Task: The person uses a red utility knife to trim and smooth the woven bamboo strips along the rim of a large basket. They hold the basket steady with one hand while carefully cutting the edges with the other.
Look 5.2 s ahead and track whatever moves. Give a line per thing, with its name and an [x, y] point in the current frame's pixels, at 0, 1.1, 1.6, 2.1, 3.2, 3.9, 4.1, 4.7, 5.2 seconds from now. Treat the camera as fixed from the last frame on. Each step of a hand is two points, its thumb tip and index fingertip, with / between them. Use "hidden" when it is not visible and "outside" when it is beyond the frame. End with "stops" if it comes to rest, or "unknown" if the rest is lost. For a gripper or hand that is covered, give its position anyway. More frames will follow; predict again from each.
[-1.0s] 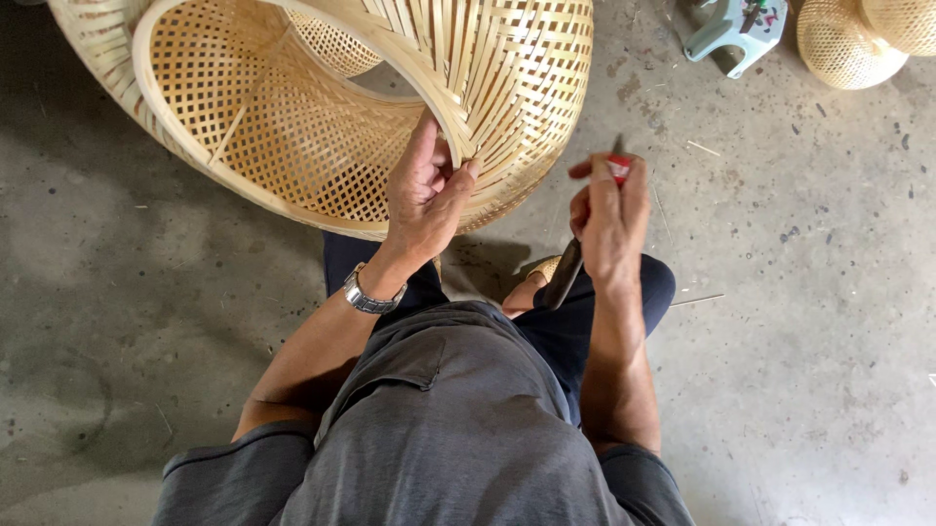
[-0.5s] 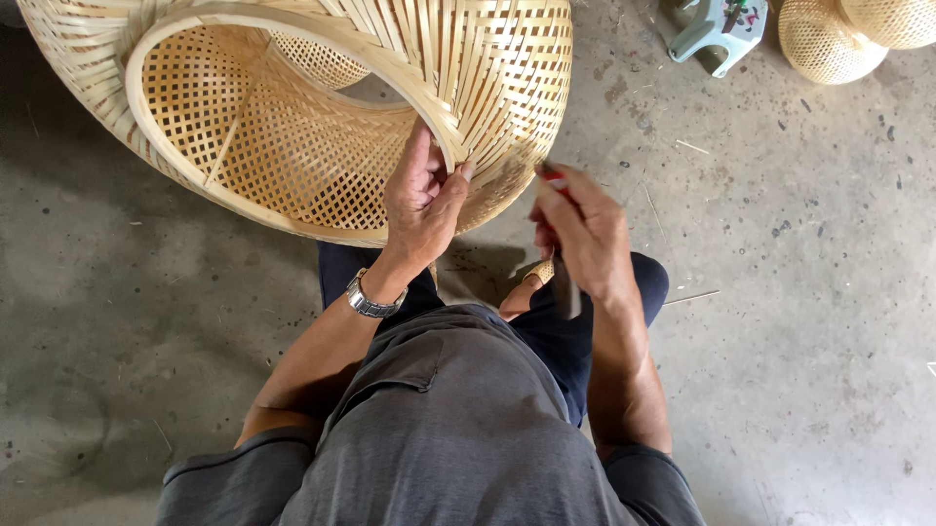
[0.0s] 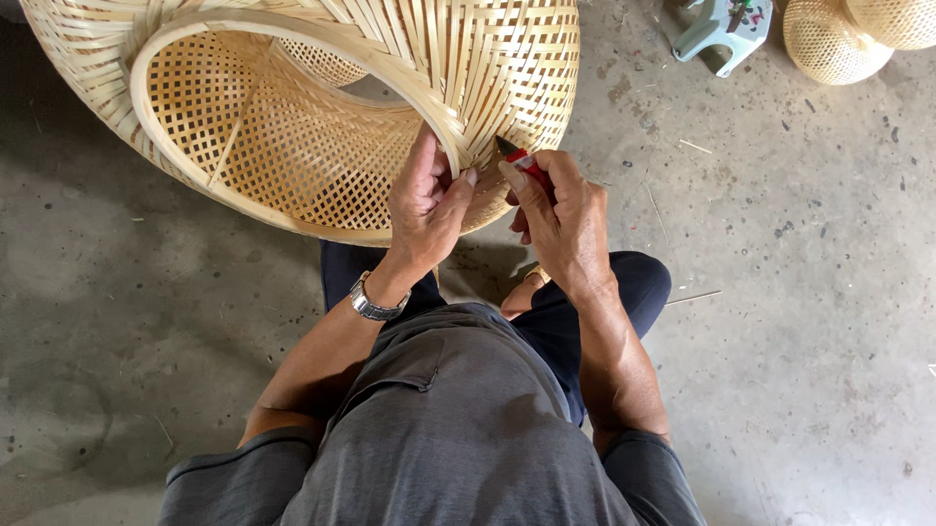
red utility knife: [543, 187] [527, 183] [525, 187] [517, 209] [514, 204] [517, 197] [516, 196] [559, 217] [551, 222]
left hand: [469, 170]/[435, 106] [469, 171]/[436, 106] [465, 166]/[430, 101] [461, 163]/[428, 100] [471, 161]/[434, 102] [497, 157]/[459, 107] [493, 156]/[459, 110] [471, 163]/[432, 105] [459, 159]/[413, 104]
right hand: [508, 176]/[519, 172] [496, 177]/[502, 185] [495, 178]/[497, 180] [489, 178]/[489, 191] [496, 191]/[505, 196] [502, 191]/[514, 178] [505, 187]/[514, 178] [540, 172]/[564, 142] [547, 179]/[549, 141]

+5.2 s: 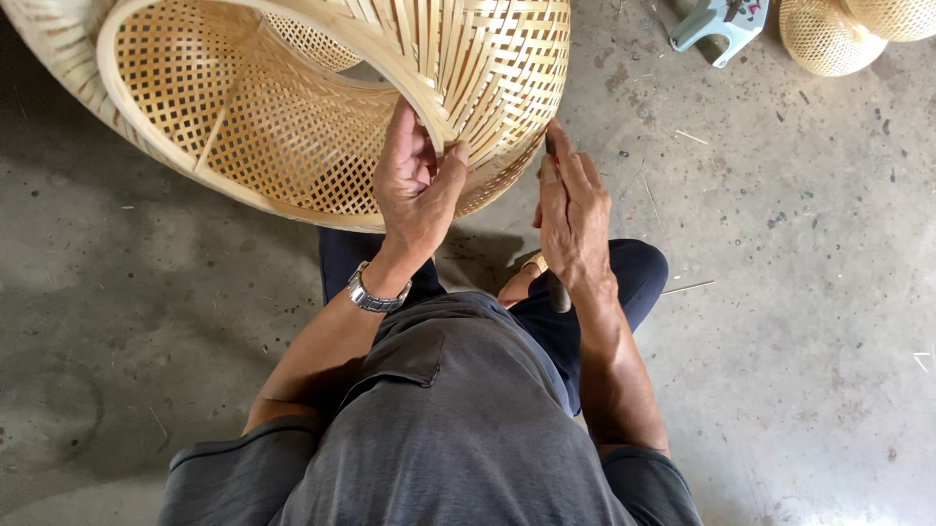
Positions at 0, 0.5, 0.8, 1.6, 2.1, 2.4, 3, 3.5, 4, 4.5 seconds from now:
red utility knife: [554, 209] [531, 170] [521, 161] [536, 157] [546, 169] [555, 171] [556, 175] [553, 168] [539, 166] [531, 161]
left hand: [461, 144]/[414, 86] [460, 145]/[419, 87] [459, 148]/[422, 88] [458, 145]/[419, 90] [446, 139]/[403, 84] [442, 136]/[411, 86] [443, 135]/[422, 99] [448, 134]/[417, 90] [451, 146]/[415, 81] [452, 150]/[416, 87]
right hand: [550, 165]/[553, 125] [507, 149]/[510, 147] [498, 142]/[512, 149] [497, 143]/[507, 145] [496, 163]/[518, 131] [503, 148]/[562, 70] [492, 154]/[554, 70] [492, 149]/[557, 69] [480, 147]/[568, 67] [482, 150]/[568, 67]

